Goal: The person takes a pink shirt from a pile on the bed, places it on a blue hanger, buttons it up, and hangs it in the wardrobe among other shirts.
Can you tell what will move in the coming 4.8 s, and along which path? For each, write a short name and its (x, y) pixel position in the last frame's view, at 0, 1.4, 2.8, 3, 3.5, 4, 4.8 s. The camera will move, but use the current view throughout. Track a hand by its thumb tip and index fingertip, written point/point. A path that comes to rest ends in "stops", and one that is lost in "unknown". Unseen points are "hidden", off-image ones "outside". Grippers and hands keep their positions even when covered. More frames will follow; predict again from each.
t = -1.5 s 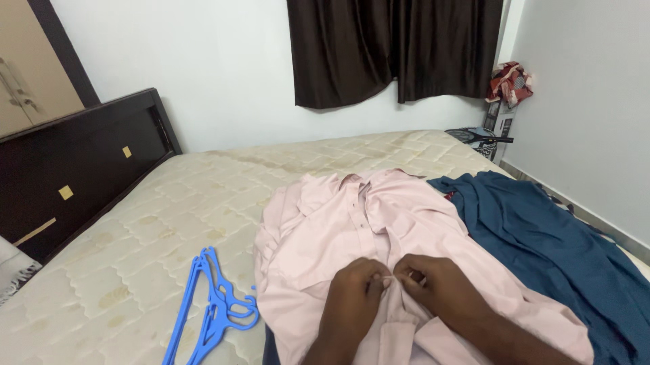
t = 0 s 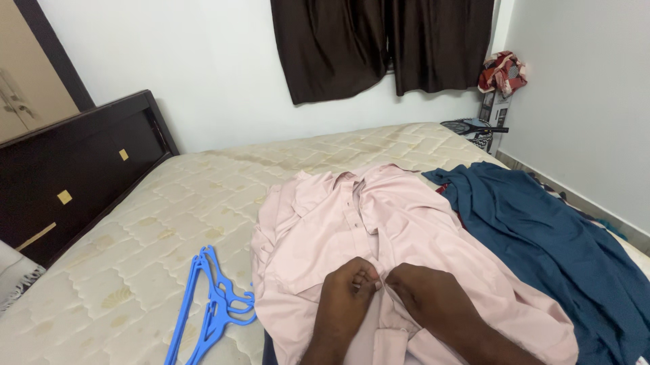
pink button-up shirt: (378, 258) (379, 259) (377, 253) (376, 252) (378, 260) (378, 272) (380, 288)
left hand: (377, 282)/(375, 279) (384, 287)/(386, 286) (377, 293)/(374, 293) (364, 276)/(369, 278) (383, 273)/(372, 282) (391, 284)/(370, 279) (371, 278)/(370, 281)
right hand: (398, 286)/(392, 279) (395, 287)/(393, 279) (392, 275)/(386, 265) (389, 273)/(384, 262) (391, 274)/(384, 269) (394, 268)/(391, 263) (384, 285)/(383, 271)

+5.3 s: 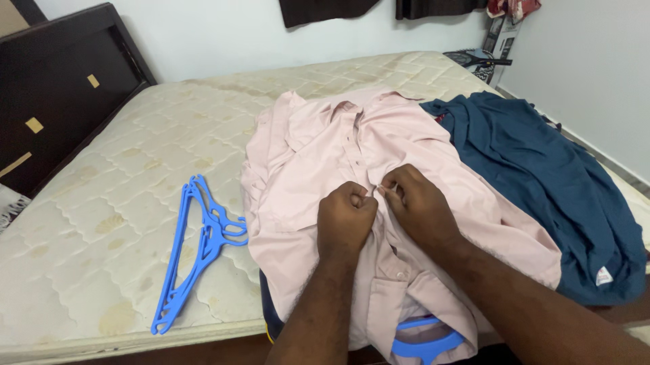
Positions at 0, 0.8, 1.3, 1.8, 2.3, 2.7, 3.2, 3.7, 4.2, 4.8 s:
right hand: (382, 192)/(389, 183) (376, 201)/(381, 192) (384, 197)/(386, 188) (383, 200)/(384, 195) (382, 199)/(383, 192) (382, 198)/(385, 193) (382, 199)/(376, 180) (384, 198)/(386, 190) stops

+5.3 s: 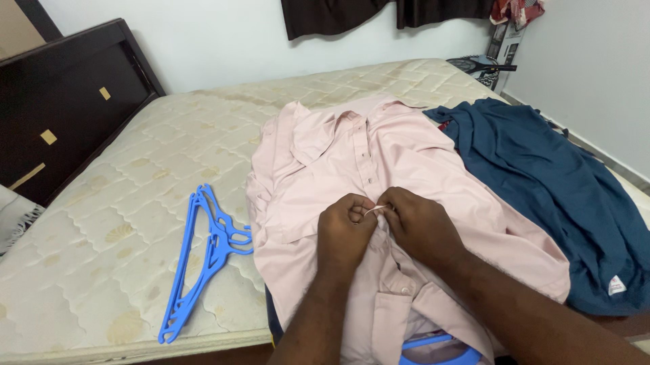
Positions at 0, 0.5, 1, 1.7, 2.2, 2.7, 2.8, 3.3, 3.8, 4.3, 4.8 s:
pink button-up shirt: (381, 215) (380, 214) (381, 216) (383, 218) (384, 215) (379, 211) (377, 210) (371, 210) stops
left hand: (375, 213)/(371, 209) (370, 210)/(368, 204) (373, 213)/(367, 206) (369, 219)/(363, 218) (377, 213)/(365, 205) (362, 195)/(355, 197) (354, 194)/(349, 195) (353, 194)/(346, 189) stops
right hand: (382, 210)/(386, 204) (382, 209)/(384, 204) (379, 211)/(386, 208) (394, 212)/(393, 203) (389, 221)/(388, 213) (389, 223)/(384, 210) (388, 223)/(382, 209) (369, 204)/(368, 193) (367, 192)/(368, 189) (367, 196)/(365, 188) (367, 192)/(371, 187)

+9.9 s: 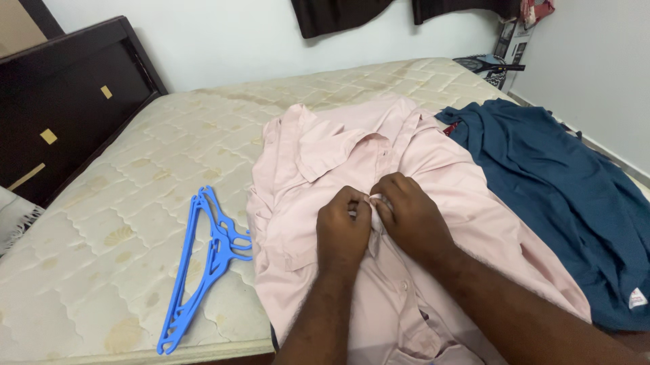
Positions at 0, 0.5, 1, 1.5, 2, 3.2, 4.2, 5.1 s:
left hand: (367, 200)/(365, 199) (361, 218)/(359, 223) (384, 242)/(359, 215) (369, 202)/(364, 202) (361, 199)/(358, 199) (363, 201)/(363, 199) stops
right hand: (377, 205)/(377, 195) (390, 217)/(386, 195) (388, 233)/(389, 203) (390, 233)/(393, 205) (385, 232)/(380, 199) (376, 203)/(370, 198) (372, 205)/(374, 194) (374, 203)/(376, 197)

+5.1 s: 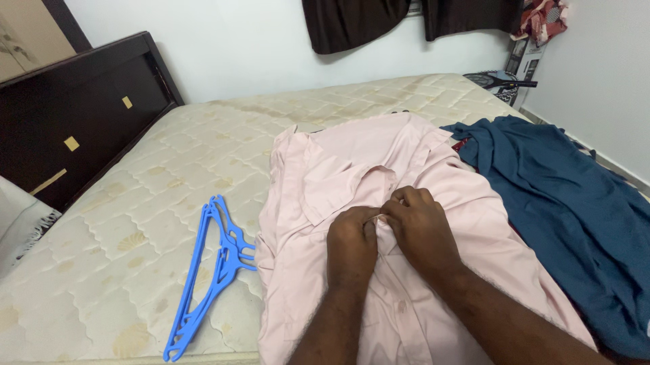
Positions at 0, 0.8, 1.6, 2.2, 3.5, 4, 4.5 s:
right hand: (383, 218)/(384, 212) (379, 227)/(378, 217) (380, 224)/(382, 218) (380, 221)/(387, 214) (383, 217)/(385, 210) (384, 217)/(383, 211) (383, 221)/(394, 203)

